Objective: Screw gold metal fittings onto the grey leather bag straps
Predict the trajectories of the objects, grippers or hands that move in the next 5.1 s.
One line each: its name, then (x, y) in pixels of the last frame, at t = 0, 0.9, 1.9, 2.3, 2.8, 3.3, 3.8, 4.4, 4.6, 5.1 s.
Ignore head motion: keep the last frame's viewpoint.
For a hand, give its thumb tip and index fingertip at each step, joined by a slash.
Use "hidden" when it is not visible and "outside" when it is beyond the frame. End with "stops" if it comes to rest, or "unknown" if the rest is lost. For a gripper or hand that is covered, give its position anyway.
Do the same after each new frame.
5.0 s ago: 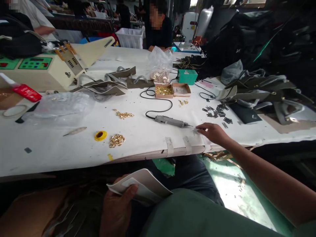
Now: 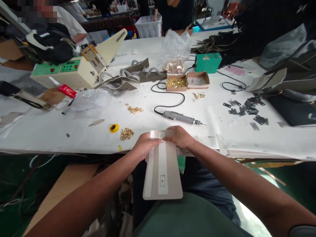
grey leather bag panel with handle: (162, 167) (162, 168) (170, 193) (166, 174) (161, 169) (161, 169) (163, 165) (160, 169) (163, 167) (164, 169)
left hand: (163, 141)/(162, 138) (161, 143)/(161, 139) (162, 187)/(165, 185) (158, 170)/(160, 167) (160, 145)/(160, 140) (160, 142)/(160, 139) (161, 142)/(160, 137) (160, 142)/(161, 140) stops
right hand: (164, 140)/(164, 138) (163, 141)/(163, 140) (169, 182)/(164, 179) (171, 195)/(164, 168) (161, 142)/(165, 145) (163, 140)/(167, 143) (162, 140)/(166, 140) (162, 139)/(165, 140) (162, 137)/(165, 134) (151, 124)/(151, 123)

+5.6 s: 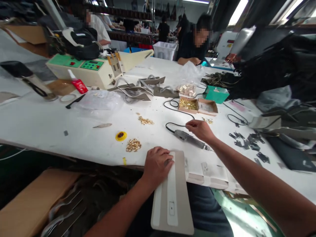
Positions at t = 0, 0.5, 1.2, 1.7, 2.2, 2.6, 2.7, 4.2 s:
right hand: (187, 127)/(186, 128) (206, 126)/(204, 124) (228, 134)/(227, 135) (235, 149)/(233, 150) (211, 131)/(209, 132) stops

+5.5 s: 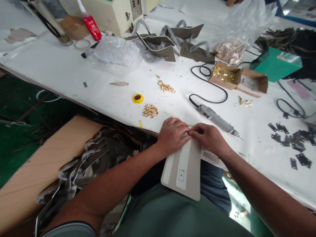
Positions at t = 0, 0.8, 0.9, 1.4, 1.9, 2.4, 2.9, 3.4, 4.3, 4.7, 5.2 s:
grey leather bag panel with handle: (183, 165) (184, 161) (184, 162) (183, 163) (184, 164) (183, 165) (183, 165) (180, 163) (194, 166) (203, 162) (219, 180)
grey corded electric screwdriver: (216, 119) (214, 118) (216, 115) (252, 113) (234, 116) (230, 114) (227, 114) (203, 117) (221, 126) stops
small gold screw: (188, 132) (188, 133) (188, 133) (189, 134) (190, 132) hidden hidden hidden (193, 145) (183, 149) (180, 164)
left hand: (190, 136)/(189, 132) (191, 137)/(190, 133) (191, 137)/(190, 133) (192, 137)/(190, 133) (192, 137)/(190, 133) (191, 137)/(190, 133) (191, 137)/(189, 134) (188, 134)/(189, 128) (201, 141)/(193, 135) (183, 144)/(174, 137) (191, 182)/(189, 158)
right hand: (189, 133)/(192, 135) (215, 125)/(218, 118) (218, 123)/(217, 119) (230, 111)/(225, 122) (206, 118)/(207, 126) (198, 119)/(202, 125) (196, 120)/(199, 127) (186, 124)/(196, 128) (229, 150)/(228, 140) (240, 179)/(223, 168) (238, 175)/(223, 173)

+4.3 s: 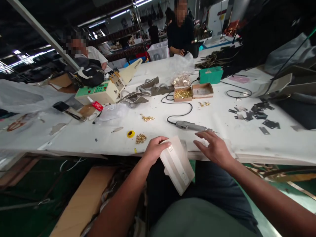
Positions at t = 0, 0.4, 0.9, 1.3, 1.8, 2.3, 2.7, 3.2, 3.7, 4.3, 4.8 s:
grey leather bag panel with handle: (177, 165) (178, 157) (182, 162) (173, 167) (165, 170) (167, 165) (173, 160) (176, 170) (162, 179) (151, 173) (147, 172)
small gold screw: (170, 149) (159, 153) (159, 164) (160, 173) (160, 187) (166, 179) hidden hidden hidden hidden hidden
gold ring fitting: hidden hidden hidden hidden hidden hidden hidden hidden (145, 138) (146, 139) (149, 148)
left hand: (171, 143)/(169, 142) (156, 149)/(154, 148) (175, 176)/(162, 157) (175, 168)/(162, 147) (168, 158)/(169, 152) (171, 156)/(171, 151) (171, 160)/(173, 154) (175, 168)/(176, 167) (163, 178)/(162, 178) (151, 174)/(151, 173) (147, 176)/(146, 173)
right hand: (196, 142)/(195, 135) (204, 158)/(200, 157) (186, 152)/(187, 157) (176, 148)/(177, 151) (166, 147)/(169, 152) (170, 146)/(168, 149) (183, 158)/(177, 158) (177, 146)/(177, 149) (146, 139)/(146, 139) (146, 138)/(149, 138) (148, 140)/(151, 139)

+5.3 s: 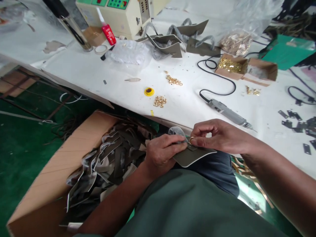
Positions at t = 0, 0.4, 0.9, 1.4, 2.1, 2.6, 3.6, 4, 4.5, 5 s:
grey leather bag panel with handle: (193, 155) (209, 161) (222, 157) (217, 149) (192, 146) (196, 145) (192, 142) (192, 137) stops
small gold screw: hidden hidden hidden hidden (188, 161) (195, 157) (188, 151) (188, 146) (187, 145) (188, 148)
gold ring fitting: (191, 140) (210, 149) (221, 145) hidden hidden hidden hidden hidden hidden hidden
left hand: (182, 151)/(189, 147) (198, 156)/(206, 152) (212, 154)/(217, 150) (214, 150)/(216, 147) (203, 130)/(200, 127) (202, 124)/(199, 116) (199, 122)/(201, 117) (199, 119)/(200, 115) stops
right hand: (192, 145)/(198, 147) (214, 156)/(212, 155) (228, 149)/(220, 149) (226, 153)/(218, 148) (206, 126)/(207, 130) (205, 119)/(210, 123) (202, 116)/(200, 113) (216, 116)/(217, 109) (283, 136)/(279, 135) (282, 129)/(276, 133)

